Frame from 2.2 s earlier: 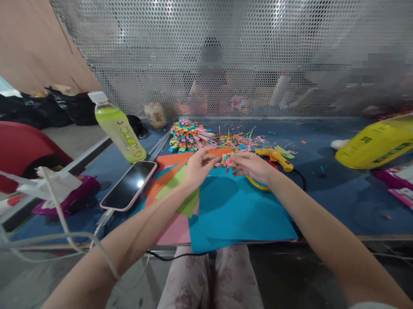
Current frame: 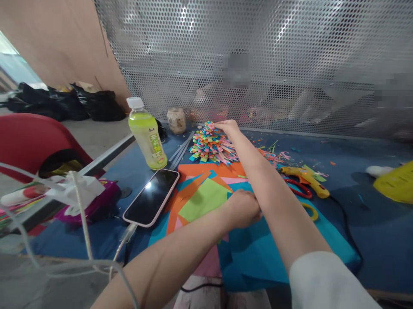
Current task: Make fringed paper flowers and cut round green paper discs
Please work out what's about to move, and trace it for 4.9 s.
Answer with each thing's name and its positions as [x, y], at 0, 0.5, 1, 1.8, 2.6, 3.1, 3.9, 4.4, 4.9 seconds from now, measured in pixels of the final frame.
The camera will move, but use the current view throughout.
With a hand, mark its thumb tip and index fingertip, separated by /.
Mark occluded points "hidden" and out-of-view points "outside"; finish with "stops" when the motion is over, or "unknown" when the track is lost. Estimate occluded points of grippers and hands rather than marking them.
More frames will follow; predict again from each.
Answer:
large light green paper sheet: [205, 200] [205, 200] [205, 200] [205, 200] [205, 200] [205, 200] [205, 200] [205, 200] [215, 201]
orange paper offcut: [185, 195] [185, 195] [185, 195] [215, 182] [247, 182] [223, 170] [209, 186] [198, 196] [203, 216]
right hand: [213, 125]/[214, 126] [213, 128]/[215, 129] [225, 137]/[224, 134] [279, 168]/[269, 166] [248, 207]/[240, 187] [262, 183]/[257, 178] [243, 220]/[230, 197] [240, 233]/[225, 216] [240, 234]/[225, 217]

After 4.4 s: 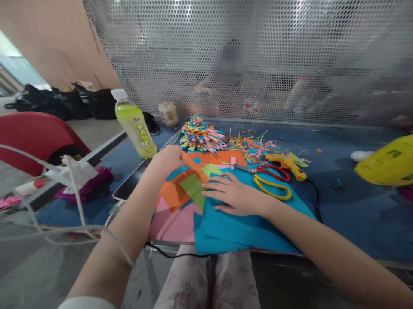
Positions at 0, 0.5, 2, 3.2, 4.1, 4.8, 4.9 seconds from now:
large light green paper sheet: [197, 186] [200, 186] [223, 143] [212, 128] [208, 126] [201, 122] [207, 124]
scissors with yellow and red handles: [261, 175] [261, 175] [261, 175] hidden [277, 154] [262, 163] [260, 166]
orange paper offcut: [181, 179] [181, 193] [188, 187] stops
left hand: [187, 164]/[183, 162] [196, 191]/[192, 180] [214, 148]/[211, 147] [204, 140]/[198, 140] [199, 135]/[193, 136] [197, 134]/[188, 138] [202, 138]/[193, 140]
right hand: [215, 208]/[203, 195] [215, 209]/[204, 196] [231, 162]/[229, 161] unknown

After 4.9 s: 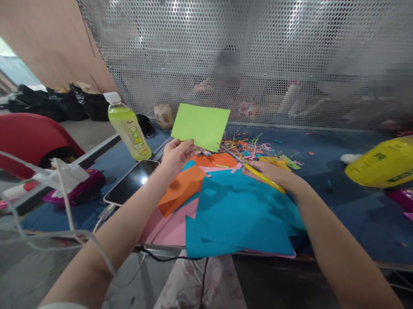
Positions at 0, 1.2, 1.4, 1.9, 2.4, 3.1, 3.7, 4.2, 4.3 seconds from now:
large light green paper sheet: [201, 127] [210, 152] [210, 152] [209, 153] [200, 150] [195, 182] [196, 189] stops
scissors with yellow and red handles: [252, 169] [252, 171] [251, 171] [250, 171] [256, 171] [262, 185] [257, 193] stops
left hand: [194, 141]/[186, 143] [200, 144]/[197, 141] [200, 144]/[197, 140] [199, 144]/[196, 141] [193, 142]/[189, 139] [200, 168]/[201, 163] [203, 173]/[206, 170] stops
right hand: [241, 172]/[240, 171] [242, 176]/[244, 176] [240, 176]/[245, 178] [240, 174]/[250, 179] [250, 177]/[253, 178] [260, 194]/[256, 191] [253, 204]/[250, 199] [258, 206]/[249, 198] [258, 207]/[249, 199]

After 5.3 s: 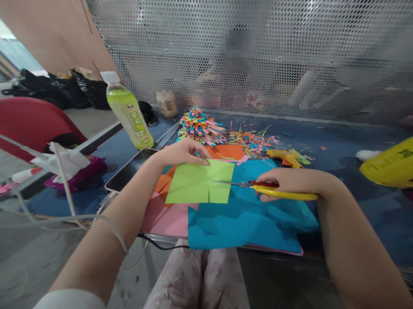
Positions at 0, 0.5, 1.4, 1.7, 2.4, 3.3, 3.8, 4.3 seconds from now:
large light green paper sheet: [201, 181] [202, 179] [208, 141] [211, 145] [212, 146] [211, 145] [214, 147] [215, 147]
scissors with yellow and red handles: [260, 187] [262, 180] [265, 168] [262, 168] [263, 172] [265, 169] [260, 171] [260, 172]
left hand: [208, 165]/[210, 162] [209, 162]/[207, 160] [200, 133]/[195, 132] [204, 136]/[198, 134] [203, 135]/[198, 134] [202, 136]/[197, 134] [204, 136]/[199, 135] [207, 137]/[200, 136]

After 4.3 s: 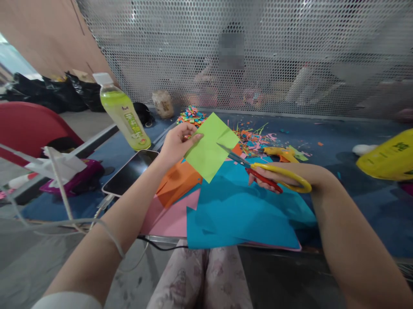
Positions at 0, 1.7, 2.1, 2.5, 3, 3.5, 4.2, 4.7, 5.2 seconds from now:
large light green paper sheet: [211, 147] [222, 159] [195, 151] [198, 170] [194, 167] stops
small light green paper cutout: hidden hidden hidden [238, 152] [212, 134] [215, 139] [216, 138] [215, 137] [212, 135]
scissors with yellow and red handles: [257, 170] [260, 149] [258, 148] [257, 148] [249, 159] stops
left hand: [203, 137]/[196, 136] [216, 147]/[206, 146] [196, 139]/[188, 140] [217, 158]/[216, 149] [215, 142]/[211, 141] [221, 142]/[216, 144] [223, 142]/[220, 144] [222, 142]/[218, 143] [216, 138]/[208, 142]
right hand: [252, 169]/[252, 185] [234, 157]/[252, 151] unknown

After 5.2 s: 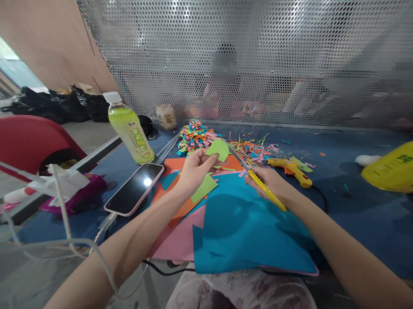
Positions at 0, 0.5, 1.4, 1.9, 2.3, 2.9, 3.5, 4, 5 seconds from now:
left hand: [222, 154]/[214, 157] [222, 155]/[215, 158] [217, 151]/[211, 150] [219, 154]/[214, 152] [215, 151]/[211, 148] [212, 149]/[211, 148] [213, 148]/[212, 144] [225, 163]/[217, 148] [215, 153]/[208, 143]

